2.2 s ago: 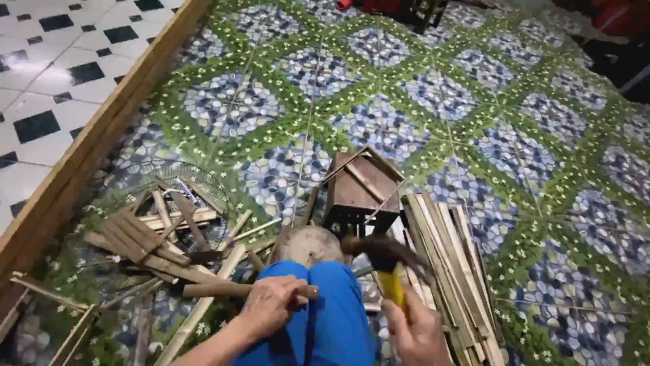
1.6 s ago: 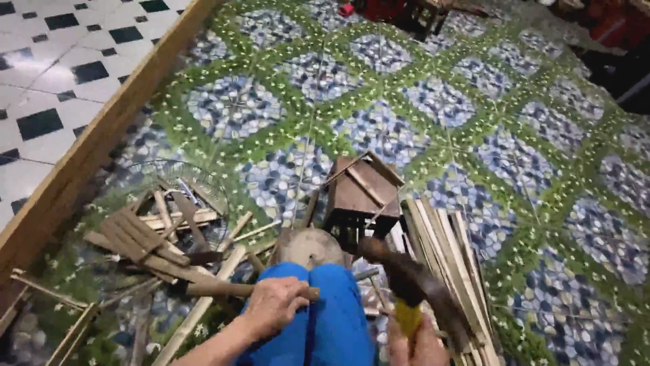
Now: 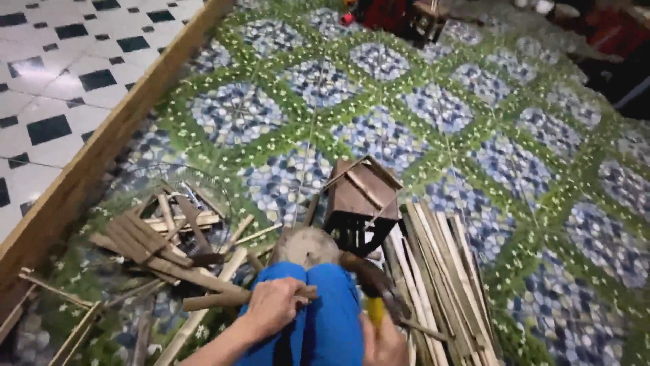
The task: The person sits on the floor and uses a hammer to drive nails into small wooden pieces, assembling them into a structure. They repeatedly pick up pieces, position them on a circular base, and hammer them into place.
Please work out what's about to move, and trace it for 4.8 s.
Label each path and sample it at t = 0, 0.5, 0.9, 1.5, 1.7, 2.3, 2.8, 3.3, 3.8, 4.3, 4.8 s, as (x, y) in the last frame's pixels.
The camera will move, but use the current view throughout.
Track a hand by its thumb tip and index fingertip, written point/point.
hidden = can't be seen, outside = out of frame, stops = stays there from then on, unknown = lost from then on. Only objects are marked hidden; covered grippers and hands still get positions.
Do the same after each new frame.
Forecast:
long brown bamboo slat: (242, 298) (197, 302) (272, 272) (276, 275) (269, 279) (266, 284) (273, 286) (269, 285) (272, 288) (213, 300) (222, 306)
short brown bamboo slat: hidden (303, 273) (311, 247) (306, 248) (302, 247) (294, 253) (303, 248) (297, 254) (304, 252) (308, 258) (311, 258)
left hand: (303, 294)/(303, 294) (290, 265)/(293, 256) (261, 241)/(269, 229) (269, 244)/(280, 233) (269, 234)/(282, 226) (272, 240)/(280, 228) (272, 235)/(280, 232) (269, 233)/(282, 229) (276, 237)/(284, 226) (281, 245)/(283, 232) (295, 250)/(293, 234)

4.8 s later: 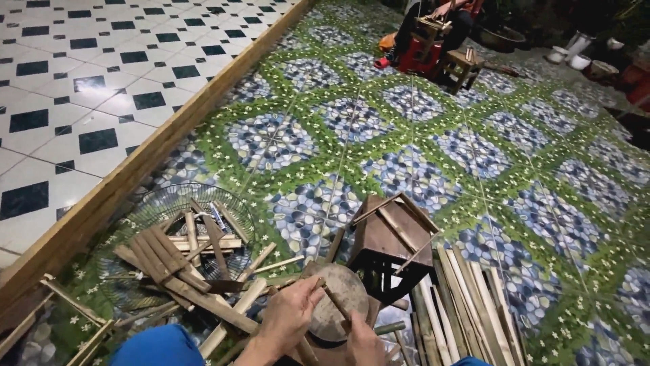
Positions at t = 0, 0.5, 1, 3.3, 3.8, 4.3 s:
long brown bamboo slat: (238, 350) (285, 348) hidden (244, 290) hidden hidden
short brown bamboo slat: (337, 303) (327, 310) (331, 303) (306, 314) (330, 307) (342, 298)
left hand: (323, 293)/(323, 274) (322, 300)/(315, 302) (325, 302)/(329, 292) (292, 311)/(289, 304) (320, 297)/(321, 297) (344, 301)/(341, 296)
right hand: (347, 326)/(347, 319) (316, 316)/(317, 306) (323, 308)/(317, 298) unknown

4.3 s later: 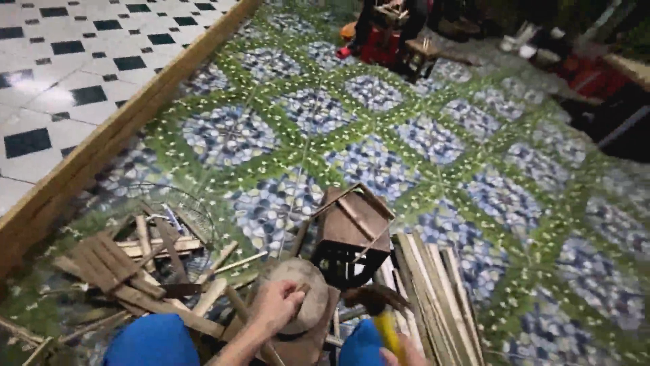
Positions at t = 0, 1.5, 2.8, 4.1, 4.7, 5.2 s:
claw hammer with yellow and black handle: (385, 323) (361, 292) (336, 316) (302, 293) stops
long brown bamboo slat: hidden (228, 343) (229, 341) hidden hidden (232, 290)
short brown bamboo slat: (302, 292) hidden hidden (269, 244) (275, 259) (276, 239)
left hand: (303, 294)/(300, 290) (301, 303)/(299, 319) (303, 302)/(300, 313) (221, 241)/(228, 235) (237, 241)/(250, 241) (229, 247)/(236, 246)
right hand: (375, 347)/(386, 325) (364, 317)/(362, 305) (336, 333)/(343, 333) (336, 278)/(357, 249) (306, 271)/(309, 265) unknown

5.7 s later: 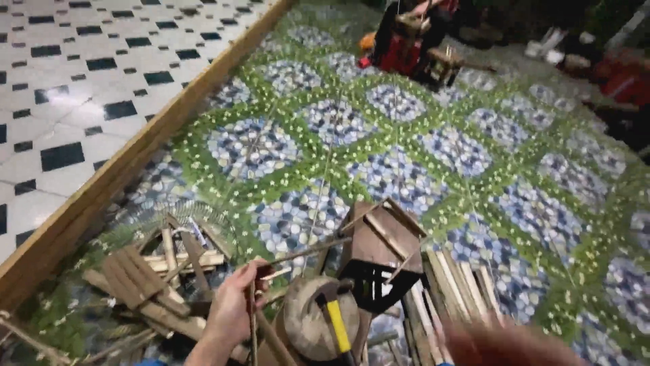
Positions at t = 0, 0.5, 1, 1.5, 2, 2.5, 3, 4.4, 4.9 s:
long brown bamboo slat: (253, 320) (252, 324) (252, 328) (251, 333) (270, 345) (288, 362) (291, 321) (263, 354) (205, 323)
short brown bamboo slat: (303, 252) (312, 280) (315, 287) (312, 294) (346, 294) (344, 303) (330, 299) (379, 306) (371, 284)
left hand: (253, 262)/(267, 262) (272, 275)/(279, 269) (282, 293)/(283, 276) (287, 301)/(295, 273) (296, 320)/(311, 291) (310, 331)/(314, 310) (315, 296)/(325, 293) (272, 299)/(273, 298) (214, 277)/(222, 279)
right hand: (487, 297)/(437, 281) (365, 283)/(360, 283) (350, 304)/(366, 275) (349, 311)/(354, 284) (357, 305)/(350, 312) (338, 304)/(339, 308) (331, 313)/(325, 303) (345, 324)/(346, 329) unknown

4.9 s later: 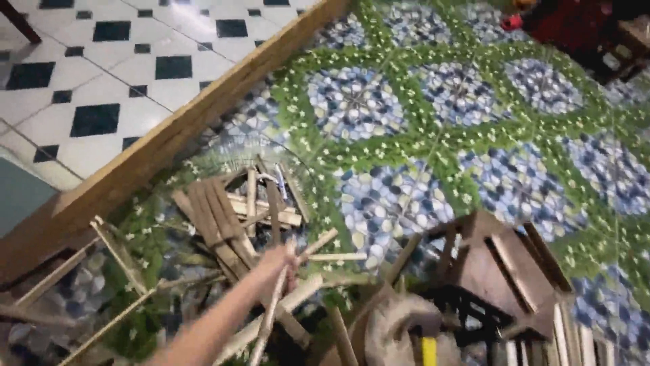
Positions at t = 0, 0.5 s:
long brown bamboo slat: (272, 308) (349, 302)
short brown bamboo slat: outside (505, 332)
left hand: (291, 257)/(300, 263) (365, 277)/(373, 271)

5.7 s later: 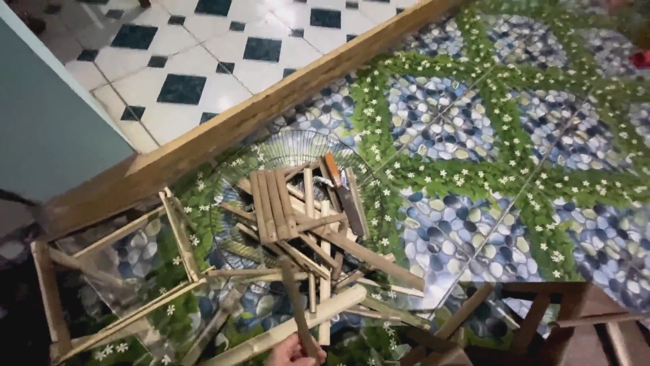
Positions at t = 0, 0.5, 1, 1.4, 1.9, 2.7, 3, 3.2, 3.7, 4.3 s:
long brown bamboo slat: (300, 320) (347, 350) outside outside outside outside outside outside outside hidden

